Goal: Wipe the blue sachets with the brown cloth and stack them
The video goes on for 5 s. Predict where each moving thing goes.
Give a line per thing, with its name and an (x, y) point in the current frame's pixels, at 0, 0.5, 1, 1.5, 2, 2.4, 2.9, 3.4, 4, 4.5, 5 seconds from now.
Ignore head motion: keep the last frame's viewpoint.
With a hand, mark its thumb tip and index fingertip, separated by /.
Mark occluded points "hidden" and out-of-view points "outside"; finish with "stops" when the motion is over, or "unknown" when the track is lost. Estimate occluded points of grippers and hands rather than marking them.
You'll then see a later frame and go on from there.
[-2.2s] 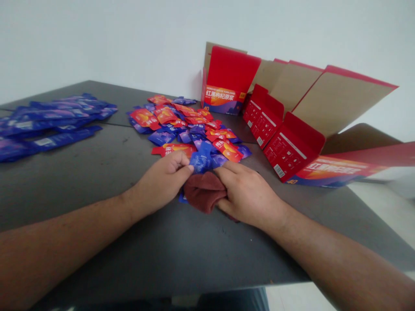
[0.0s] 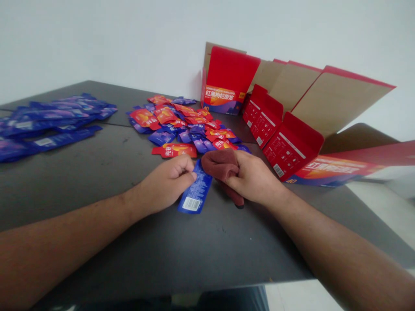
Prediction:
brown cloth: (220, 166) (213, 182) (217, 172) (215, 178) (217, 173) (211, 183) (207, 189) (203, 204) (217, 173) (212, 182) (223, 168)
blue sachet: (197, 188) (193, 195) (196, 190) (195, 194) (196, 193) (191, 189) (194, 172) (196, 172) (194, 191) (190, 189) (175, 152)
left hand: (196, 174)/(191, 178) (196, 173)/(190, 178) (196, 172)/(191, 177) (197, 175)/(190, 179) (197, 175)/(192, 179) (194, 168)/(187, 174) (194, 169)/(188, 175) (194, 167)/(187, 174) (196, 174)/(190, 178) (193, 170)/(188, 174) (169, 141)/(162, 147)
right hand: (226, 177)/(219, 165) (224, 185)/(222, 177) (226, 181)/(224, 172) (224, 183)/(222, 175) (225, 182)/(219, 172) (221, 191)/(220, 184) (219, 194)/(219, 187) (217, 199)/(214, 191) (225, 180)/(219, 171) (223, 189)/(219, 183) (224, 175)/(217, 164)

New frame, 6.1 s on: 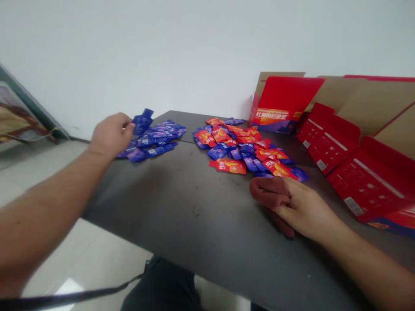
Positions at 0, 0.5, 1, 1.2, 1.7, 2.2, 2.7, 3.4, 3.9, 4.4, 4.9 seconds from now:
brown cloth: hidden hidden (271, 194) (286, 179) (300, 169) (302, 170) (302, 169) (303, 179) (283, 198) (283, 183) (272, 188)
blue sachet: (140, 124) (136, 144) hidden hidden hidden hidden hidden hidden hidden hidden hidden
blue sachet: hidden hidden hidden hidden hidden hidden hidden (256, 185) (255, 196) (260, 195) (258, 199)
left hand: (132, 126)/(130, 125) (135, 151)/(135, 150) (146, 155)/(148, 149) (181, 158)/(184, 152) (250, 160)/(242, 163) (255, 160)/(250, 160) unknown

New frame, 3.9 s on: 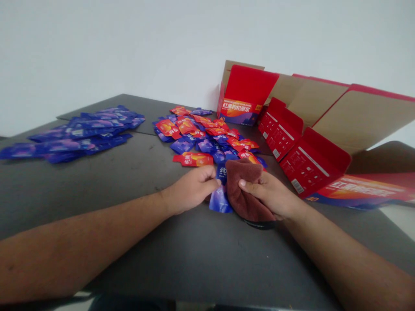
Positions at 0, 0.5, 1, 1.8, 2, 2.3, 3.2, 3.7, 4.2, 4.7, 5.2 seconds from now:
brown cloth: (246, 190) (247, 174) (237, 180) (232, 193) (238, 179) (237, 181) (232, 194) (237, 181) (235, 184) (235, 187) (243, 174)
blue sachet: (221, 190) (226, 189) (223, 193) (222, 178) (221, 192) (220, 193) (222, 178) (220, 193) (221, 195) (220, 201) (222, 196)
right hand: (238, 182)/(231, 177) (247, 182)/(248, 173) (245, 188)/(244, 183) (243, 193)/(242, 188) (244, 188)/(244, 182) (244, 189)/(243, 182) (244, 196)/(242, 191) (244, 187)/(244, 181) (245, 191)/(244, 186) (246, 190)/(245, 183) (246, 182)/(243, 173)

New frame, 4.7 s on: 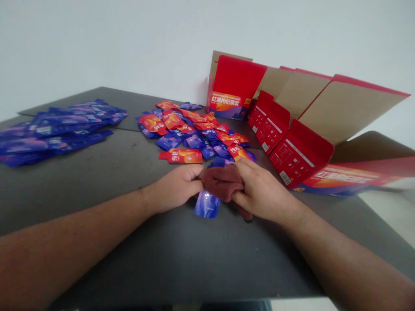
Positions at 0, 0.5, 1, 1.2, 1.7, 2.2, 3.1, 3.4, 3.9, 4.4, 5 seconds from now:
brown cloth: (223, 182) (231, 168) (229, 171) (228, 173) (218, 195) (216, 196) (223, 181) (222, 180) (221, 182) (215, 196) (224, 179)
blue sachet: (208, 197) (210, 192) (208, 195) (209, 192) (209, 177) (210, 173) (207, 177) (207, 177) (207, 178) (211, 174) (209, 190)
left hand: (211, 186)/(208, 189) (210, 187)/(202, 190) (208, 184)/(203, 187) (209, 184)/(201, 187) (209, 182)/(202, 184) (210, 174)/(201, 176) (208, 174)/(198, 175) (208, 174)/(198, 175) (208, 175)/(198, 177) (208, 179)/(200, 179) (210, 181)/(202, 181)
right hand: (235, 184)/(234, 177) (235, 177)/(232, 168) unknown

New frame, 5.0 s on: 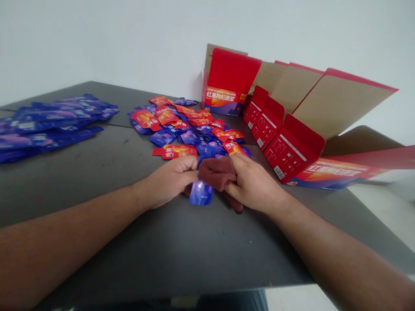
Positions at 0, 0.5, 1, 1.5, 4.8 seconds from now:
brown cloth: (218, 174) (221, 166) (216, 178) (211, 187) (241, 158)
blue sachet: (202, 185) (203, 181) (200, 185) (202, 167) (205, 169)
left hand: (204, 176)/(196, 176) (204, 176)/(196, 177) (203, 175)/(194, 175) (202, 170)/(192, 171) (201, 165)/(193, 165)
right hand: (227, 180)/(224, 171) (227, 175)/(226, 168) (226, 185)/(222, 176) (225, 191)/(221, 182) (237, 151)/(233, 145)

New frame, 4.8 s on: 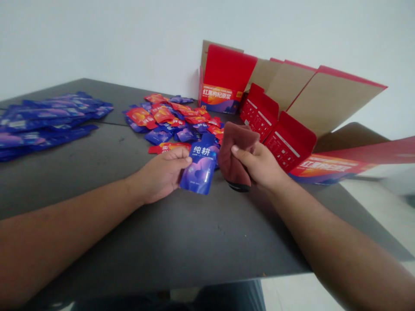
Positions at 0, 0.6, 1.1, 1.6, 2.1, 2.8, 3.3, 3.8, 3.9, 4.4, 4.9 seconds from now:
brown cloth: (236, 155) (229, 172) (230, 168) (227, 172) (222, 159) (207, 182) (213, 169) (215, 167) (215, 167) (201, 196) (203, 193)
blue sachet: (200, 166) (187, 177) (201, 179) (200, 182) (199, 180) (191, 187) (195, 185) (197, 182) (196, 185) (198, 166) (195, 166)
left hand: (196, 162)/(189, 162) (200, 169)/(203, 180) (199, 167)/(192, 175) (198, 171)/(191, 176) (196, 169)/(189, 173) (193, 170)/(188, 173) (195, 170)/(188, 175) (195, 170)/(189, 174) (195, 170)/(189, 174) (194, 165)/(189, 169) (194, 162)/(186, 165)
right hand: (231, 148)/(228, 142) (225, 171)/(218, 160) (224, 163)/(218, 156) (219, 166)/(215, 161) (226, 165)/(223, 157) (220, 184)/(217, 176) (221, 175)/(219, 167) unknown

